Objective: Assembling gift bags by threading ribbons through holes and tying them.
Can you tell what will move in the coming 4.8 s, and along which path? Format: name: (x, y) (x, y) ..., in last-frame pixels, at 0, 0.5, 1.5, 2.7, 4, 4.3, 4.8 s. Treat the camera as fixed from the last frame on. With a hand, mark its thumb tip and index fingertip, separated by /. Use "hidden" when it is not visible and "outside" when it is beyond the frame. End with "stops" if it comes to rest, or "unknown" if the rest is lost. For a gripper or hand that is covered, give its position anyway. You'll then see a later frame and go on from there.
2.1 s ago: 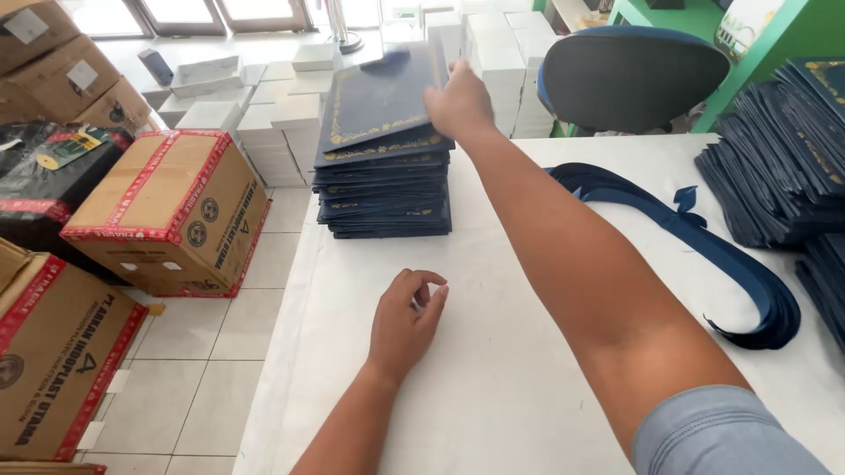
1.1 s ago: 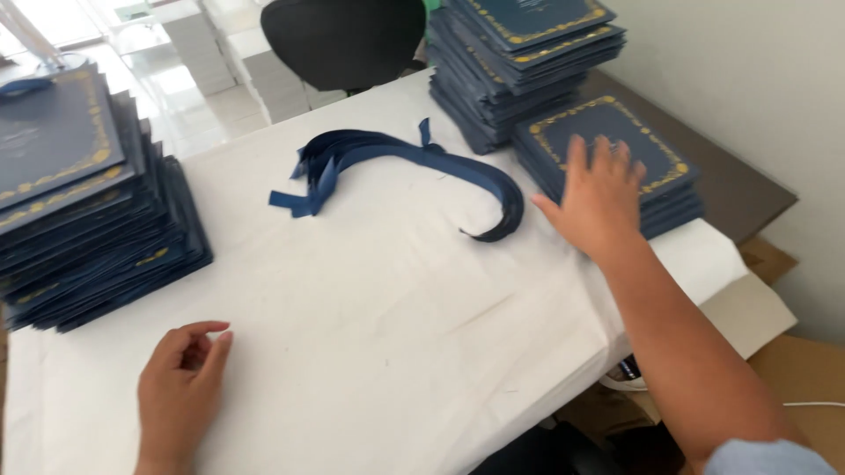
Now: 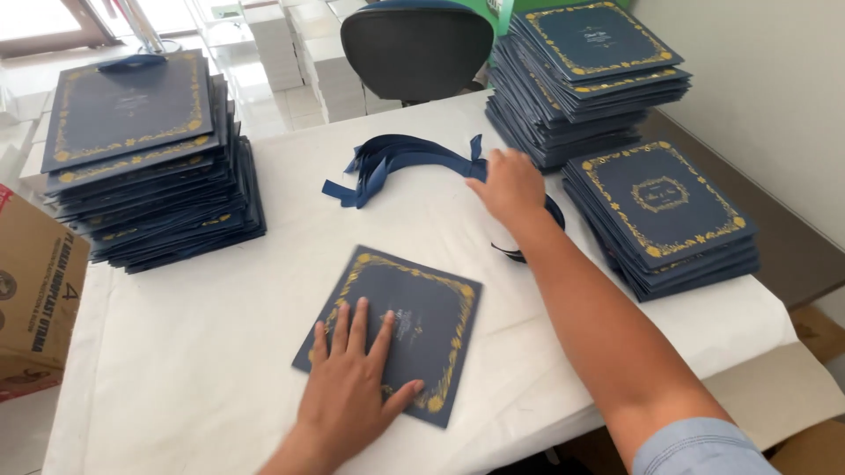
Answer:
navy gift bag with gold border: (392, 334) (400, 351) (398, 358) stops
blue satin ribbon: hidden (504, 181) (388, 266) (470, 294) (447, 285) stops
left hand: (424, 382)/(391, 313) (383, 388)/(392, 298) (355, 325)/(345, 280) (356, 307)/(365, 332) (327, 293)/(327, 286) (331, 302)/(334, 294) (317, 293)/(310, 260)
right hand: (467, 181)/(494, 173) (493, 187)/(503, 188) (444, 212)/(429, 196) (354, 305)/(348, 302) (346, 293)/(348, 288) (361, 256)/(340, 295) (350, 299)/(351, 294)

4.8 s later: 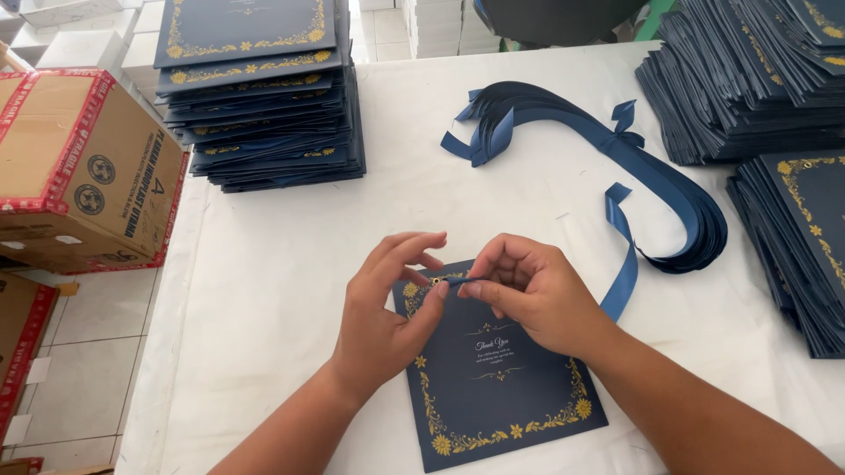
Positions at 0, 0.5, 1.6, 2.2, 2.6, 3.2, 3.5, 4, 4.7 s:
blue satin ribbon: (609, 306) (609, 310) (608, 316) (608, 316) (623, 327) stops
left hand: (443, 277)/(444, 237) (455, 286)/(457, 280) (456, 291)/(457, 280) (455, 291)/(454, 276) (450, 296)/(457, 286) (456, 294)/(453, 276) (447, 287)/(452, 277) (449, 284)/(448, 275) (454, 287)/(456, 283)

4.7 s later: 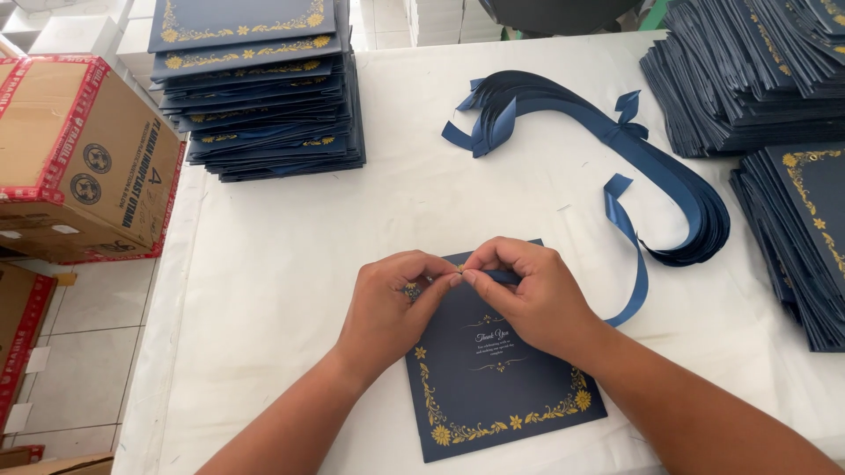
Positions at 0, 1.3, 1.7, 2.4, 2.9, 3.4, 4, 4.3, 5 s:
navy gift bag with gold border: (495, 343) (474, 371) (475, 375) (476, 376) (442, 384) (438, 387) (442, 387) (458, 387) (544, 392)
blue satin ribbon: (621, 317) (634, 325) (625, 328) (637, 309) (488, 294) (495, 291) (429, 234) (351, 252) (408, 313)
left hand: (456, 278)/(458, 274) (450, 298)/(449, 291) (454, 305)/(449, 294) (450, 300)/(446, 290) (380, 243)/(386, 212) (434, 287)/(441, 272) (424, 256)/(442, 258) (284, 196)/(320, 205) (433, 302)/(498, 264)
right hand: (469, 270)/(465, 274) (462, 280)/(471, 284) (459, 289)/(469, 291) (472, 258)/(451, 237) (469, 265)/(467, 263) (461, 293)/(465, 274) (451, 318)/(446, 279) (471, 331)/(467, 281) (436, 326)/(429, 307)

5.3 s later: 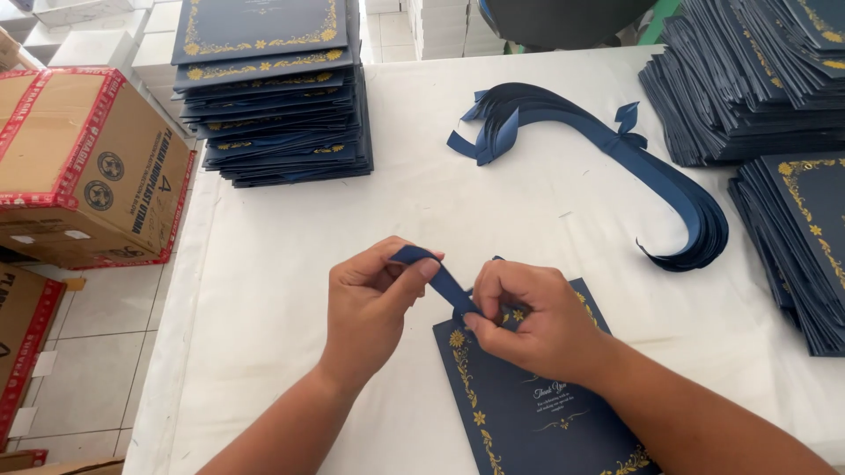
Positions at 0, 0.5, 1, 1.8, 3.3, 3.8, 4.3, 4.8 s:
blue satin ribbon: (449, 288) (467, 301) (465, 293) (467, 314) (468, 309) (609, 397) (524, 325) (529, 291)
left hand: (439, 263)/(439, 263) (463, 279)/(453, 281) (444, 262)/(455, 251) (458, 283)/(463, 271) (457, 282)/(464, 278) (470, 295)/(474, 280) (472, 347)/(466, 325) (460, 323)/(484, 328)
right hand: (470, 316)/(492, 316) (483, 275)/(469, 258) (476, 272)/(472, 272) (470, 279)/(469, 283) (468, 284)/(471, 280) (578, 343)/(606, 385) (496, 334)/(503, 337) (485, 332)/(494, 338)

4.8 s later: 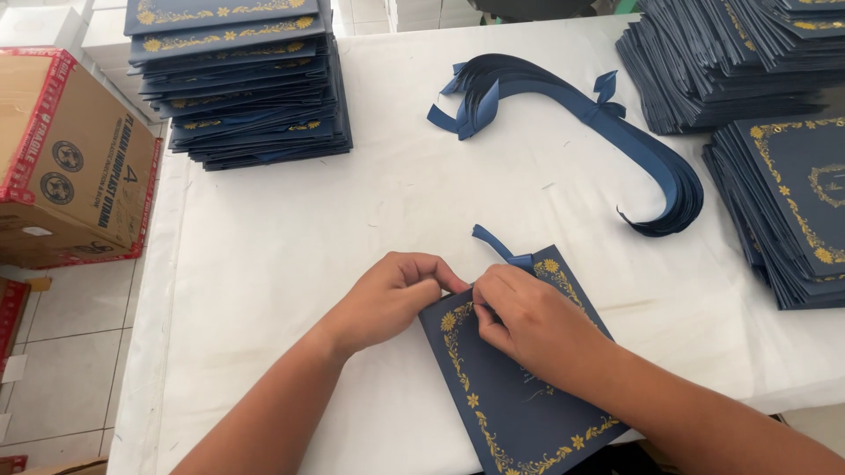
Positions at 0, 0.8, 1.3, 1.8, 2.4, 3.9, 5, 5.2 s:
navy gift bag with gold border: (522, 359) (525, 370) (518, 364) (446, 406) (475, 387) (476, 381) (470, 380) (469, 379)
blue satin ribbon: (515, 261) (519, 276) (526, 246) (476, 288) (478, 326) (449, 298) stops
left hand: (448, 296)/(472, 300) (448, 313)/(458, 314) (434, 303)/(446, 304) (389, 228)/(381, 236) (386, 277)/(373, 288) (396, 262)/(381, 277) (419, 222)/(386, 236) (405, 200)/(385, 205)
right hand: (474, 305)/(482, 310) (471, 325)/(482, 336) (445, 334)/(441, 274) (504, 226)/(512, 233) (476, 240)/(476, 248) (465, 244)/(473, 248) (447, 221)/(470, 222) (449, 218)/(458, 223)

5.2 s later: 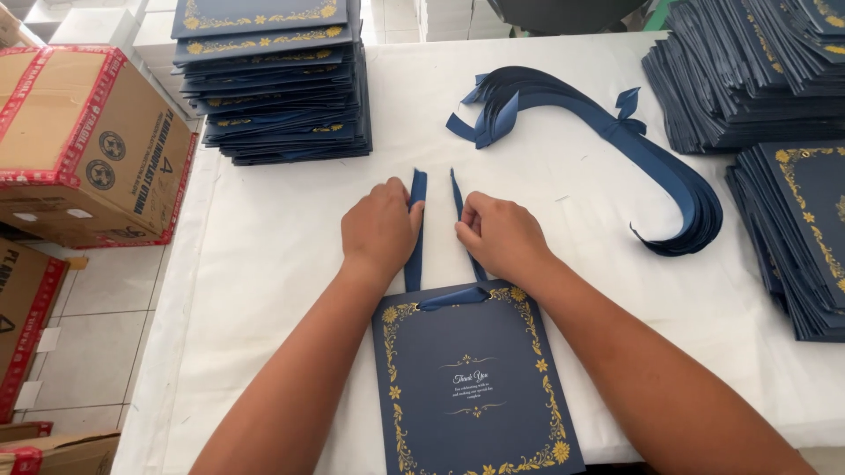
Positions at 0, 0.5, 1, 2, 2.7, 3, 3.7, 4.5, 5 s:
navy gift bag with gold border: (470, 383) (467, 377) (470, 376) (470, 376) (470, 376) (470, 376) (452, 351) (489, 328) (481, 355)
blue satin ribbon: (452, 298) (448, 288) (452, 289) (457, 280) (454, 282) (447, 280) (430, 239) (441, 264) (423, 270)
left hand: (419, 203)/(400, 207) (439, 203)/(438, 179) (459, 200)/(454, 192) (444, 193)/(448, 192) (454, 217)/(459, 209) (443, 198)/(447, 199) (353, 147)/(366, 138) (429, 246)/(432, 253) (401, 278)/(404, 163)
right hand: (461, 223)/(469, 229) (448, 213)/(458, 193) (440, 226)/(460, 224) (450, 212)/(448, 214) (452, 222)/(450, 223) (442, 228)/(463, 220) (438, 232)/(454, 223) (452, 250)/(448, 268) (440, 263)/(451, 290)

